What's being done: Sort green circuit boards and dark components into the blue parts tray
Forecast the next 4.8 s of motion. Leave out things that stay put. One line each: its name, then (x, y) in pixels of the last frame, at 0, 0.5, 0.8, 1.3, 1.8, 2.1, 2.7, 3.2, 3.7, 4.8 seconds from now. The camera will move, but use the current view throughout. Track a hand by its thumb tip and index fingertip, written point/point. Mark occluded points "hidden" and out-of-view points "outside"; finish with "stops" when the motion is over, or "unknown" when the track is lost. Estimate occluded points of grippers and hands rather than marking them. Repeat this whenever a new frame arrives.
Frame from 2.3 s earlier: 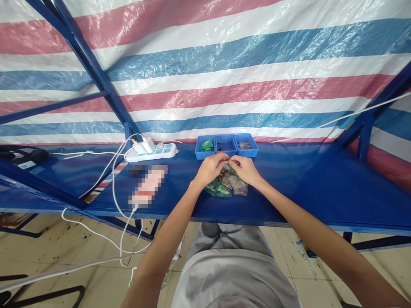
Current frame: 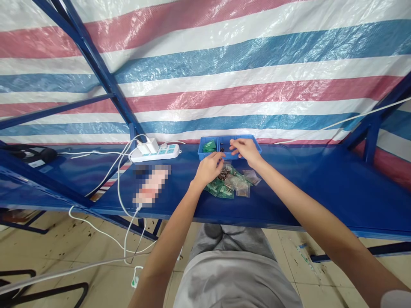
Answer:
left hand: (223, 161)/(227, 157) (222, 163)/(225, 162) (221, 164)/(224, 164) (221, 165)/(224, 164) (221, 165)/(224, 164) (221, 164)/(223, 164) (226, 167)/(226, 166) (227, 166)/(226, 167) (227, 162)/(227, 163) (227, 161)/(229, 159)
right hand: (232, 143)/(231, 148) (231, 172)/(229, 175) (232, 172)/(229, 176) (230, 171)/(231, 176) (230, 172)/(230, 177) (231, 173)/(231, 177) (232, 162)/(230, 161) (231, 164)/(227, 164) (231, 164)/(228, 165) (230, 164)/(231, 171)

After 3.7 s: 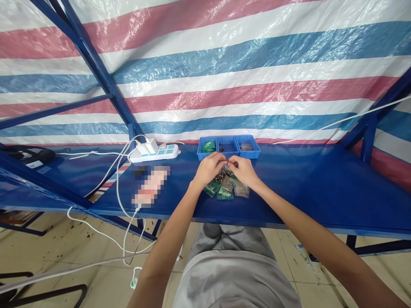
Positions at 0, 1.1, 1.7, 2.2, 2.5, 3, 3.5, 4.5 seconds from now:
left hand: (225, 162)/(225, 162) (225, 161)/(228, 159) (225, 161)/(229, 161) (226, 159)/(227, 160) (222, 159)/(224, 158) (217, 162)/(219, 161) (222, 168)/(221, 166) (217, 163)/(219, 165)

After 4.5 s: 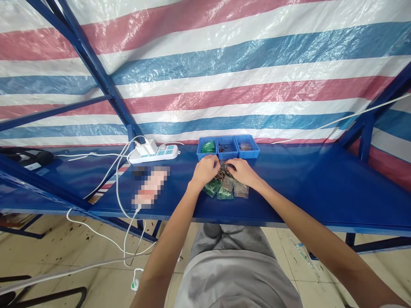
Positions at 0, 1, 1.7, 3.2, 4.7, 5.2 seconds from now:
small clear plastic bag of parts: (223, 165) (225, 160) (225, 159) (228, 159) (234, 155) (246, 149)
left hand: (217, 163)/(219, 165) (222, 158)/(224, 155) (226, 165)/(225, 154) (224, 164)/(227, 159) (224, 161)/(226, 159) (217, 160)/(219, 157)
right hand: (229, 167)/(223, 166) (228, 159)/(228, 161) (229, 158)/(231, 155) (228, 159)/(229, 157) (239, 150)/(234, 151) (243, 153)/(239, 151)

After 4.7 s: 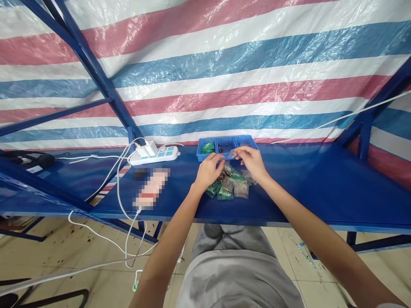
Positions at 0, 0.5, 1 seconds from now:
small clear plastic bag of parts: (234, 155) (245, 149) (246, 146)
left hand: (223, 161)/(225, 159) (216, 160)/(219, 158) (216, 166)/(218, 166)
right hand: (238, 150)/(234, 152) (243, 153)/(239, 151) (231, 174)/(230, 177)

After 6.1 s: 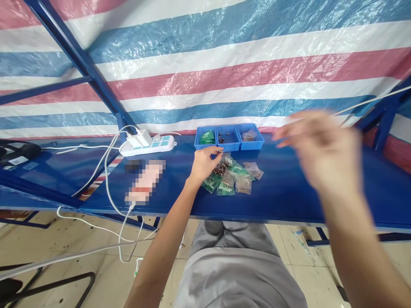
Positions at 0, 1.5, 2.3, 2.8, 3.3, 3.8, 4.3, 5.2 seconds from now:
left hand: (220, 154)/(223, 150) (222, 155)/(224, 156) (211, 150)/(214, 147) (209, 151)/(212, 148) (217, 155)/(218, 153) (223, 158)/(223, 158) (221, 155)/(224, 157) (222, 155)/(225, 153)
right hand: (266, 143)/(261, 140) (222, 152)/(226, 155) (232, 133)/(232, 130) (225, 164)/(223, 165) (227, 155)/(224, 157) (224, 153)/(223, 156) (224, 155)/(222, 155) (225, 152)/(223, 157)

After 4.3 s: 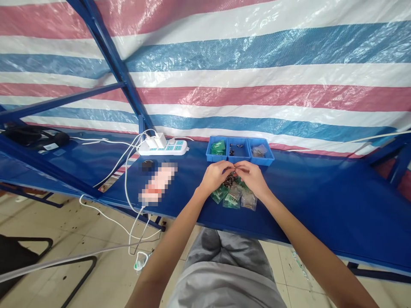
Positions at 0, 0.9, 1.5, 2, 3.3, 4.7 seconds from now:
right hand: (236, 169)/(233, 168) (237, 166)/(234, 171) (237, 166)/(233, 169) (237, 166)/(234, 172) (236, 175)/(234, 177) (237, 168)/(234, 169)

